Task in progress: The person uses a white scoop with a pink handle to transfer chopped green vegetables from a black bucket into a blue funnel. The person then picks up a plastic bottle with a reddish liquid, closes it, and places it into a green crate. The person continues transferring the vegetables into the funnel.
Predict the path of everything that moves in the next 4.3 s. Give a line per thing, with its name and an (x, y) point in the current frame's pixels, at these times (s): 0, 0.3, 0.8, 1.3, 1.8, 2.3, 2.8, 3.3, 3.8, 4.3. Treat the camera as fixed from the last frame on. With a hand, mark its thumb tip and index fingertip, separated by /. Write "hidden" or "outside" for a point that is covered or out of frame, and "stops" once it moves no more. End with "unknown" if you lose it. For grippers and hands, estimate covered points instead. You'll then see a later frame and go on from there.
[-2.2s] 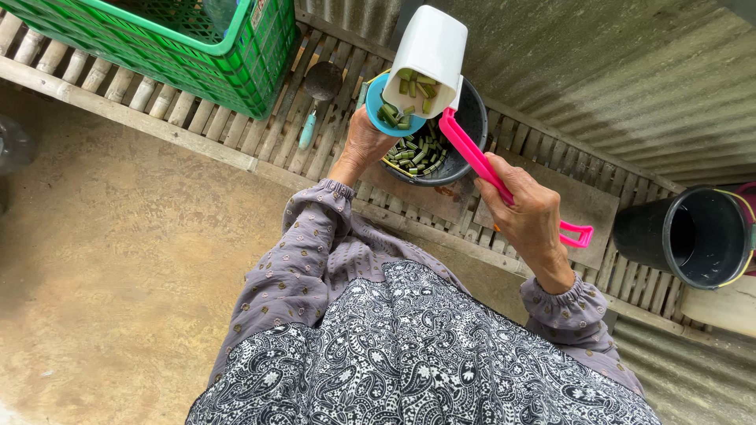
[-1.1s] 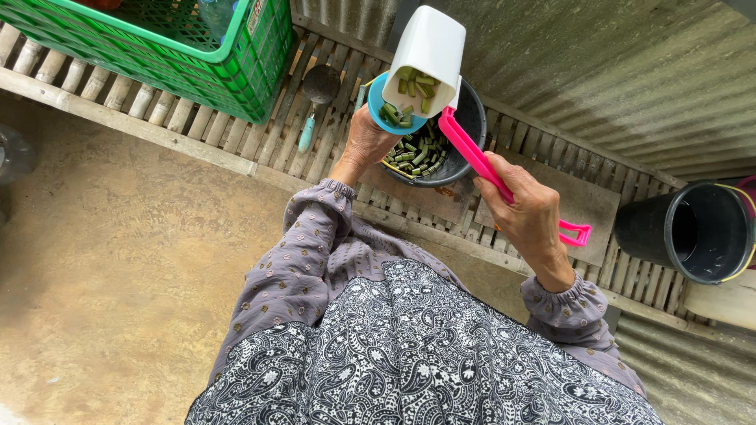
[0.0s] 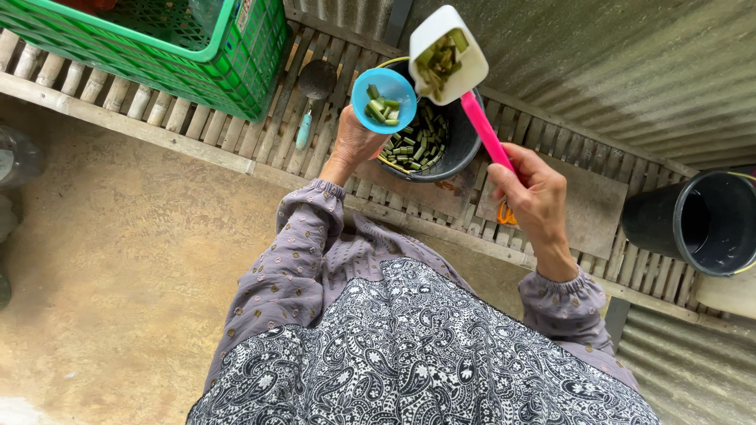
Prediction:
white scoop with pink handle: (454, 68) (433, 116) (418, 123) (461, 103) (444, 71) (419, 70) stops
blue plastic funnel: (384, 100) (375, 106) (373, 112) (392, 97) stops
right hand: (495, 168)/(497, 147) (455, 152)/(458, 150) (423, 148)/(426, 150) (505, 169)/(499, 159) (496, 180)/(501, 152) (472, 179)/(482, 147) stops

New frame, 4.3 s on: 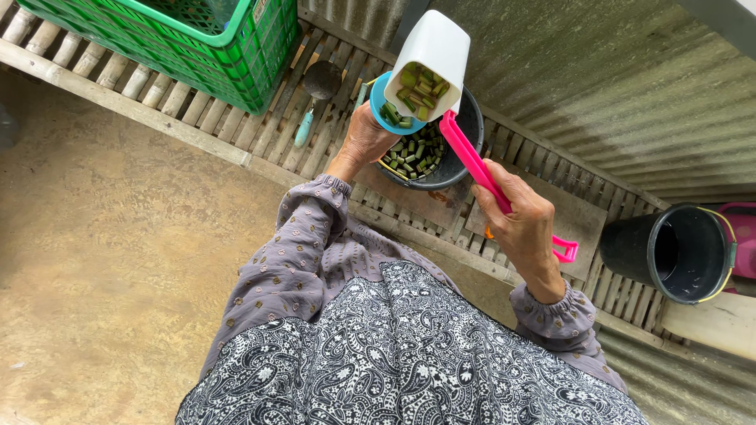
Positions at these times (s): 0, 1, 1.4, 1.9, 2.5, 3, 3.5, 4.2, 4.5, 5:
white scoop with pink handle: (431, 83) (427, 84) (427, 84) (428, 85) (433, 85) (433, 86) (481, 108) (424, 140) (453, 139) (512, 117)
blue plastic funnel: (397, 107) (396, 111) (397, 112) (397, 112) (398, 110) (398, 111) (392, 115) (394, 124) (401, 118) (432, 129)
plastic bottle of reddish liquid: hidden hidden hidden hidden hidden hidden hidden hidden (403, 165) (395, 178)
left hand: (413, 122)/(406, 113) (414, 123)/(408, 114) (416, 124)/(409, 116) (415, 125)/(408, 115) (415, 125)/(410, 116) (415, 128)/(411, 117) (409, 134)/(403, 122) (416, 140)/(416, 111) (423, 139)/(419, 110) (437, 149)/(434, 138)
right hand: (475, 190)/(486, 161) (473, 190)/(484, 161) (473, 190)/(484, 161) (474, 192)/(483, 164) (476, 190)/(488, 162) (480, 191)/(489, 163) (497, 168)/(497, 158) (434, 166)/(436, 168) (483, 185)/(476, 181) (539, 225)/(543, 202)

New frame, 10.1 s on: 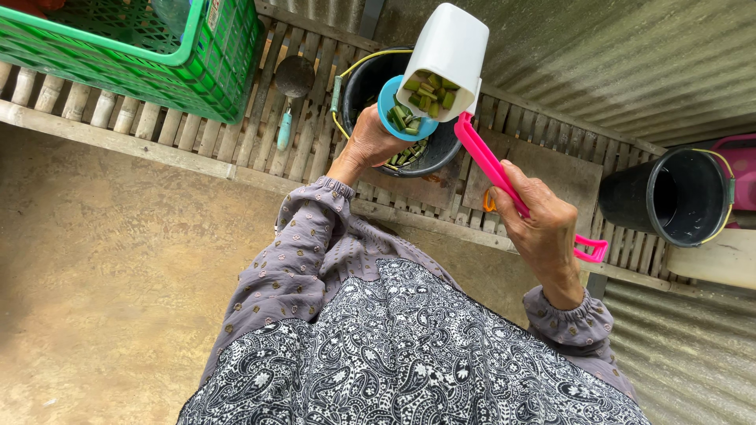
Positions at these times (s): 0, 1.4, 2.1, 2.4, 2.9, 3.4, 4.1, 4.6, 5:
white scoop with pink handle: (448, 79) (466, 78) (412, 117) (431, 108) (491, 88) (458, 79) (453, 81) stops
blue plastic funnel: (406, 110) (399, 110) (388, 124) (393, 116) (412, 105) stops
right hand: (493, 190)/(504, 163) (493, 155)/(495, 138) (416, 146)/(418, 148) (458, 148)/(452, 144) (539, 192)/(540, 168) (508, 190)/(522, 159) (502, 192)/(516, 159) stops

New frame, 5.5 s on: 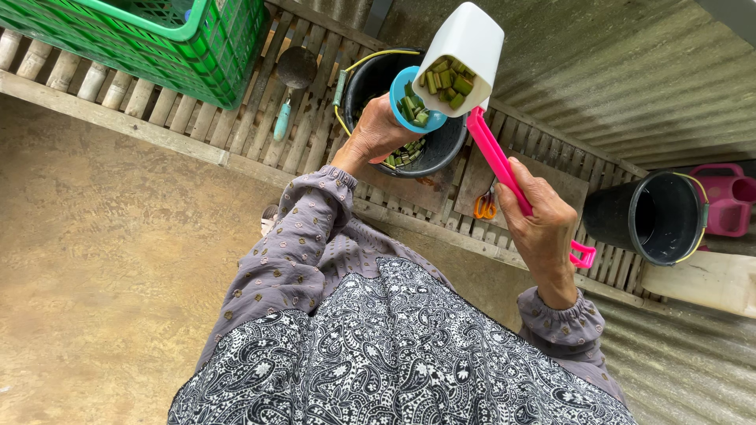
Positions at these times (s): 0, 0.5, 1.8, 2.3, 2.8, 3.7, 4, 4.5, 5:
white scoop with pink handle: (463, 76) (466, 72) (469, 70) (466, 75) (439, 119) (455, 106) (494, 83) (469, 76) (463, 76)
right hand: (498, 186)/(513, 158) (498, 184)/(513, 158) (497, 183)/(508, 157) (499, 185)/(514, 157) (445, 151)/(446, 147) (483, 158)/(477, 150) (534, 178)/(533, 155) (509, 189)/(523, 158) (503, 189)/(518, 157)

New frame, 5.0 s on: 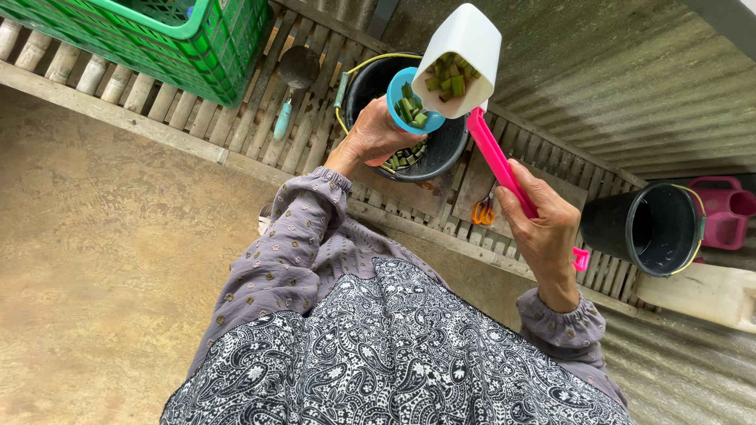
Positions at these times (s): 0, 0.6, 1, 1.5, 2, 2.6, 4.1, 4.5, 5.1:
white scoop with pink handle: (461, 77) (465, 77) (461, 78) (460, 79) (459, 79) (459, 79) (453, 101) (400, 93) (442, 149)
blue plastic funnel: (415, 102) (415, 101) (415, 103) (415, 104) (414, 103) (415, 105) (410, 108) (401, 117) (406, 120)
right hand: (498, 190)/(514, 159) (500, 192)/(518, 161) (497, 193)/(513, 164) (497, 194)/(513, 164) (496, 193)/(511, 165) (496, 194)/(512, 164) (463, 161)/(468, 147) (405, 133)/(411, 140) (439, 155)/(446, 134)

